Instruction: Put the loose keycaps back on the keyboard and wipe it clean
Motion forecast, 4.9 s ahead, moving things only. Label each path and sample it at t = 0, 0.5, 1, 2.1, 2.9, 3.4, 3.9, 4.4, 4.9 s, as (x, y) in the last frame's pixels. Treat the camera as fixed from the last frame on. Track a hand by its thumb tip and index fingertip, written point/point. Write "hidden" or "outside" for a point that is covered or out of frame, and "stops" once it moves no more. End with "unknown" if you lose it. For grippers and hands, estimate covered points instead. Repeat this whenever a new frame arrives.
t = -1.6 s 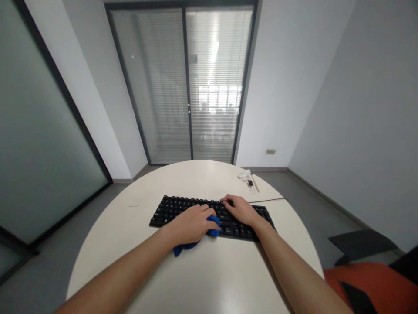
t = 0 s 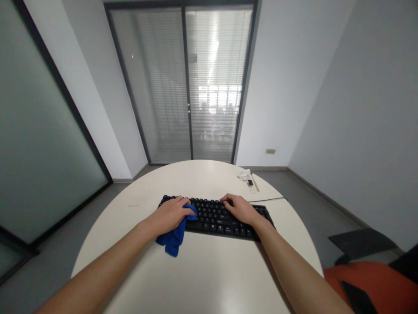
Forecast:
blue cleaning cloth: (176, 229) (178, 228) (184, 230) (184, 230) (177, 233) (177, 226) (172, 229) (163, 229) (159, 226)
black wired keyboard: (213, 217) (221, 219) (222, 219) (225, 219) (227, 220) (227, 220) (227, 219) (228, 220) (235, 219)
left hand: (188, 213)/(195, 217) (188, 215)/(197, 216) (193, 223)/(202, 222) (200, 229)/(210, 223) (186, 228)/(198, 226) (184, 216)/(196, 212) (179, 216)/(190, 216) (169, 214)/(179, 214) (165, 210)/(176, 207)
right hand: (224, 202)/(220, 202) (230, 204)/(227, 203) (223, 204)/(217, 201) (227, 206)/(219, 201) (228, 206)/(220, 201) (228, 206)/(219, 200) (228, 206)/(219, 200) (228, 206)/(220, 201) (234, 205)/(225, 200)

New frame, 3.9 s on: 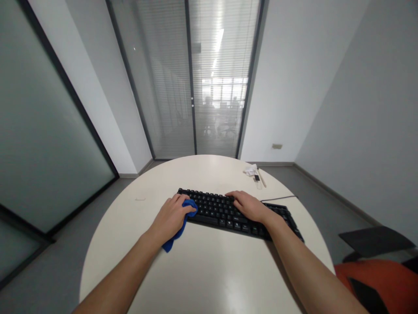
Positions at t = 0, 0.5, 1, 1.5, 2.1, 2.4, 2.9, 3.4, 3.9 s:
blue cleaning cloth: (178, 223) (170, 223) (166, 220) (163, 221) (168, 220) (172, 220) (167, 220) (162, 222) (163, 221)
black wired keyboard: (234, 215) (234, 215) (242, 214) stops
left hand: (185, 211)/(197, 210) (175, 208)/(185, 208) (171, 204)/(182, 201) (166, 203)/(177, 202) (175, 209)/(186, 207) (179, 212)/(191, 211) (174, 210)/(184, 209) (166, 207)/(176, 207) (170, 206)/(179, 203)
right hand: (235, 201)/(225, 195) (235, 201)/(226, 196) (241, 200)/(231, 196) (226, 203)/(222, 193) stops

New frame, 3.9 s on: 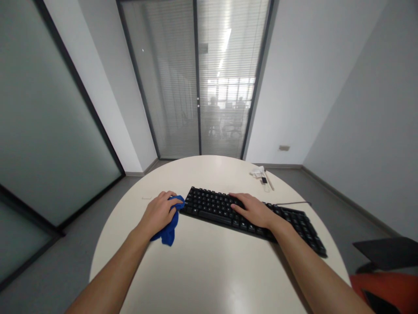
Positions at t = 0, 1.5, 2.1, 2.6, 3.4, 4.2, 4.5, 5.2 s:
blue cleaning cloth: (168, 221) (183, 216) (194, 214) (193, 214) (194, 213) (200, 214) (197, 214) (189, 223)
left hand: (176, 206)/(184, 203) (191, 209)/(201, 205) (205, 212)/(214, 211) (201, 217)/(212, 218) (206, 213)/(216, 211) (216, 218)/(224, 214) (211, 216)/(218, 214) (195, 212)/(205, 212)

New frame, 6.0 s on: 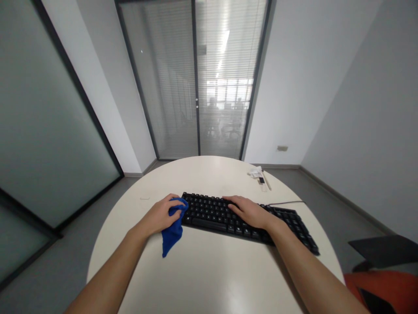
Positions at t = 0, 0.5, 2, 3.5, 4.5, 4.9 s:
blue cleaning cloth: (172, 225) (169, 218) (179, 213) (193, 211) (198, 210) (194, 215)
left hand: (180, 210)/(186, 207) (171, 204)/(180, 199) (191, 204)/(195, 202) (215, 208)/(216, 208) (217, 203)/(218, 205) (209, 201)/(210, 203)

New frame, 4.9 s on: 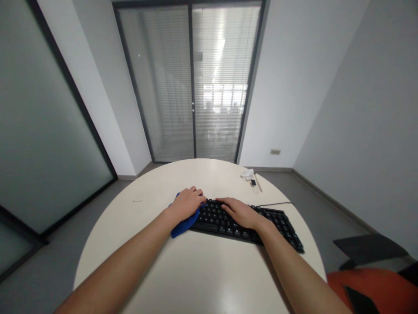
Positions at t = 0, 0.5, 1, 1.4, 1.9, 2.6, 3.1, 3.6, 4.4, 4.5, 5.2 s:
blue cleaning cloth: (186, 217) (181, 217) (179, 217) (179, 217) (187, 213) (196, 210) (192, 214) (187, 213) (180, 210) (177, 210) (167, 207)
left hand: (202, 203)/(203, 205) (191, 201)/(191, 203) (190, 201)/(193, 203) (191, 202)/(193, 203) (209, 204)/(211, 203) (215, 200)/(216, 200) (207, 199)/(207, 200) (197, 198)/(198, 199) (185, 197)/(188, 198) (181, 196)/(185, 197) (176, 192)/(178, 193)

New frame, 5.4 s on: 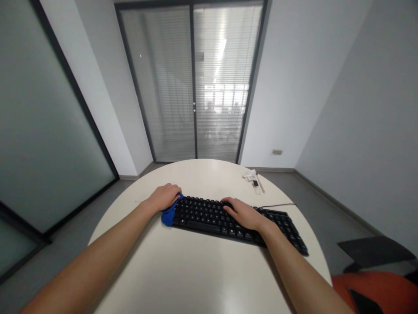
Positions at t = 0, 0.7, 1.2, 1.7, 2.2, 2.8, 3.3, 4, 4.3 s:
blue cleaning cloth: (169, 210) (167, 218) (171, 218) (178, 206) (182, 218) (188, 221) (196, 216) (198, 218) (201, 219)
left hand: (179, 195)/(180, 196) (177, 204)/(180, 205) (187, 205)/(188, 203) (198, 204)/(199, 202) (198, 213)/(199, 210) (212, 221)/(213, 218) (199, 201)/(198, 198) (198, 210)/(198, 201) (200, 203)/(203, 207)
right hand: (225, 207)/(221, 203) (224, 206)/(221, 202) (224, 207)/(221, 202) (224, 207)/(221, 202) (224, 208)/(220, 204) (224, 208)/(219, 203) (208, 221)/(205, 200) (201, 223)/(201, 200) (203, 229)/(199, 200)

